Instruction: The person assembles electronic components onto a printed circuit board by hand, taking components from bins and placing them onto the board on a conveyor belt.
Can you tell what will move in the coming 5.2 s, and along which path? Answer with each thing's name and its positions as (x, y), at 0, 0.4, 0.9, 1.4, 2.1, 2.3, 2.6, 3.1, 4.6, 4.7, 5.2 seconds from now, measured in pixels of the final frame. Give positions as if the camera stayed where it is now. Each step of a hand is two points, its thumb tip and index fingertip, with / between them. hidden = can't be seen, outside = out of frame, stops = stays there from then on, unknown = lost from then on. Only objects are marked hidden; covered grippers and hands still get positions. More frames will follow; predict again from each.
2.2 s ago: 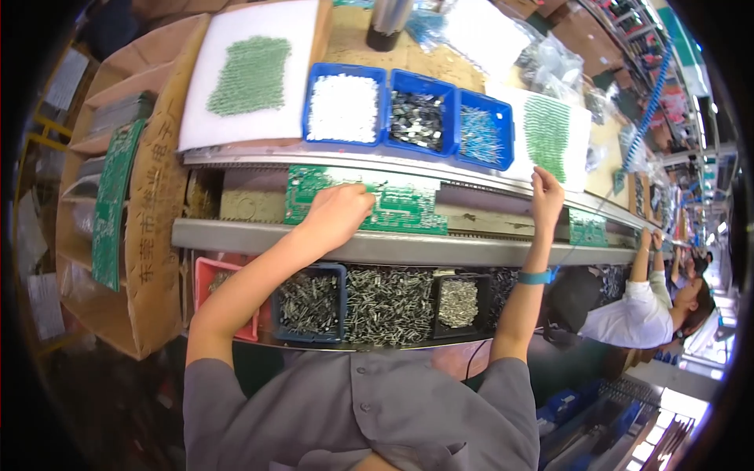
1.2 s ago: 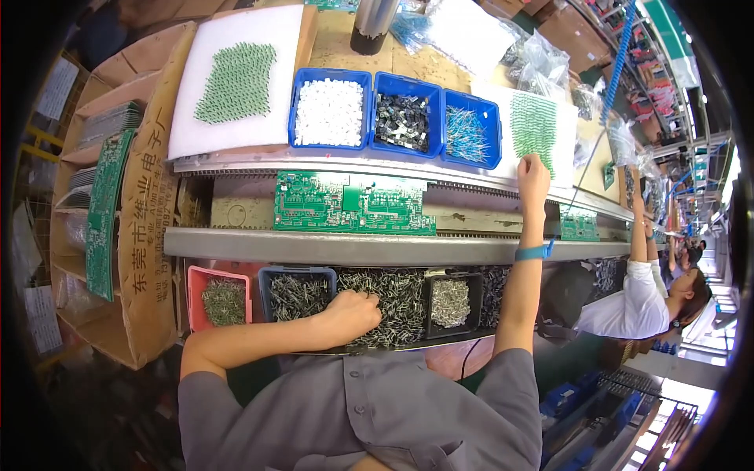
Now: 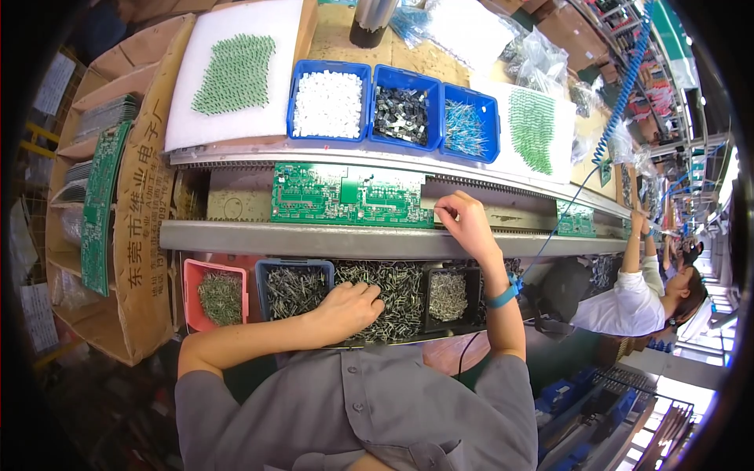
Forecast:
small black leaded component: hidden hidden (320, 224) (297, 184) (296, 183) (295, 184) (296, 183) hidden hidden hidden hidden
left hand: (366, 312)/(367, 308) (363, 311)/(367, 307) (314, 225)/(317, 220) (290, 190)/(294, 182) (287, 188)/(294, 177) (289, 188)/(294, 177) (289, 188)/(295, 178) (291, 190)/(297, 179) (371, 298)/(368, 296) (369, 302)/(367, 298) (369, 305)/(372, 302)
right hand: (439, 211)/(439, 207) (431, 222)/(433, 212) (385, 284)/(393, 279) (395, 284)/(390, 280) (395, 289)/(393, 286) (393, 290)/(392, 287) (389, 293)/(389, 290) (390, 297)/(387, 293) (403, 195)/(397, 189) stops

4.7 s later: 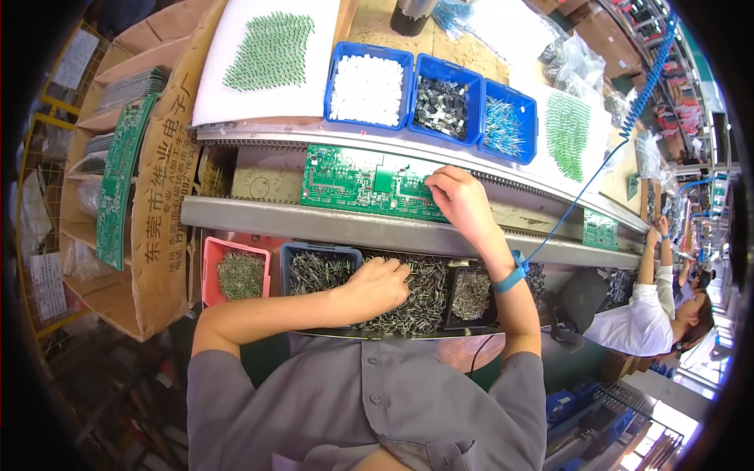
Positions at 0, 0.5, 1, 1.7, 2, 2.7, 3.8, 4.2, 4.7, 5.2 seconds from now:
left hand: (392, 293)/(390, 289) (391, 296)/(394, 293) (379, 290)/(389, 285) (321, 186)/(330, 169) (323, 173)/(335, 155) (324, 174)/(335, 155) (389, 294)/(389, 291) (389, 297)/(387, 293) (388, 296)/(388, 291) (390, 302)/(393, 298)
right hand: (436, 188)/(430, 182) (431, 190)/(430, 183) (432, 189)/(432, 180) (414, 280)/(412, 276) (415, 281)/(414, 277) (410, 284)/(413, 281) (431, 190)/(425, 187) (431, 190)/(424, 186) (431, 189)/(426, 179) (428, 251)/(430, 250)

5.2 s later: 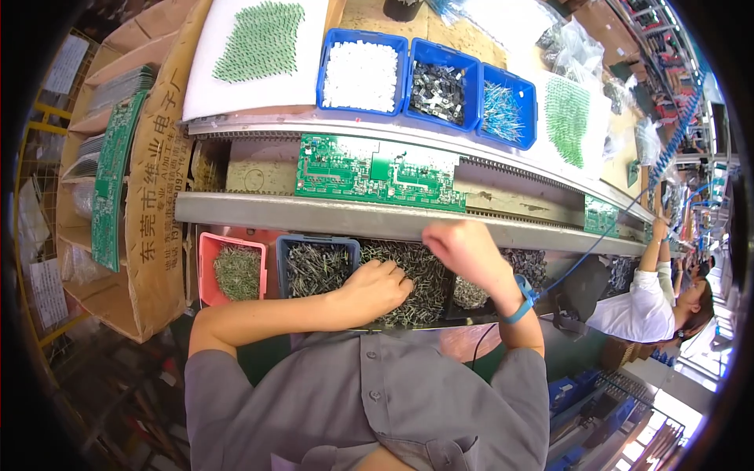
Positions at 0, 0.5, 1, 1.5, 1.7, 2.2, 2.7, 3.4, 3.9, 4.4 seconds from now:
small black leaded component: hidden hidden (352, 179) (339, 160) (342, 157) hidden hidden hidden hidden hidden
small black leaded component: hidden hidden hidden hidden hidden hidden (407, 258) (413, 170) (414, 168) hidden
left hand: (390, 293)/(393, 288) (387, 304)/(390, 299) (344, 181)/(349, 176) (331, 163)/(338, 157) (330, 162)/(340, 151) (331, 165)/(341, 152) (384, 287)/(389, 282) (393, 292)/(390, 290) stops
right hand: (428, 240)/(430, 239) (415, 271)/(418, 269) (404, 280)/(405, 276) (406, 279)/(403, 273) (407, 280)/(402, 272) (404, 282)/(406, 276) (415, 260)/(411, 252) (419, 173)/(416, 171) (418, 174)/(417, 167) (421, 272)/(421, 266)

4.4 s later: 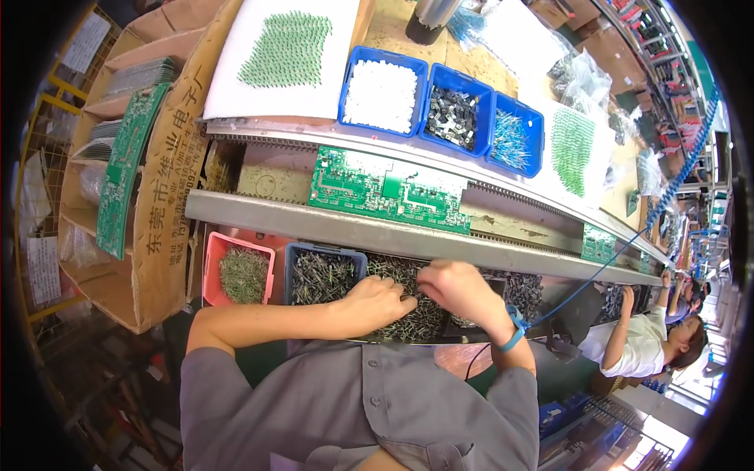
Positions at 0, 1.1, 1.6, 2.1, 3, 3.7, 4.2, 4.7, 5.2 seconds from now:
small black leaded component: hidden hidden hidden (416, 249) (414, 189) hidden hidden hidden hidden
small black leaded component: hidden hidden hidden hidden hidden hidden (365, 188) (374, 173) (375, 174)
left hand: (392, 307)/(394, 304) (349, 179)/(358, 167) (349, 179)/(357, 167) (350, 179)/(360, 166) (333, 299)/(338, 293) (335, 288)/(338, 279) (356, 189)/(359, 179) (370, 176)/(370, 169) (372, 177)/(371, 171)
right hand: (423, 288)/(423, 283) (405, 303)/(404, 302) (408, 305)/(409, 299) (427, 257)/(421, 249) (423, 197)/(418, 190) (413, 210)/(411, 199) (331, 303)/(330, 297) stops

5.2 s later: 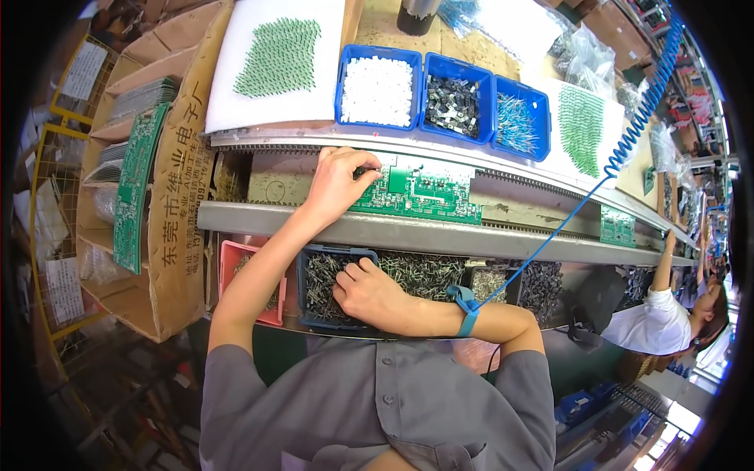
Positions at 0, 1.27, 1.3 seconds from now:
right hand: (348, 298)/(349, 292) (356, 310)/(352, 303) (359, 311)/(353, 304)

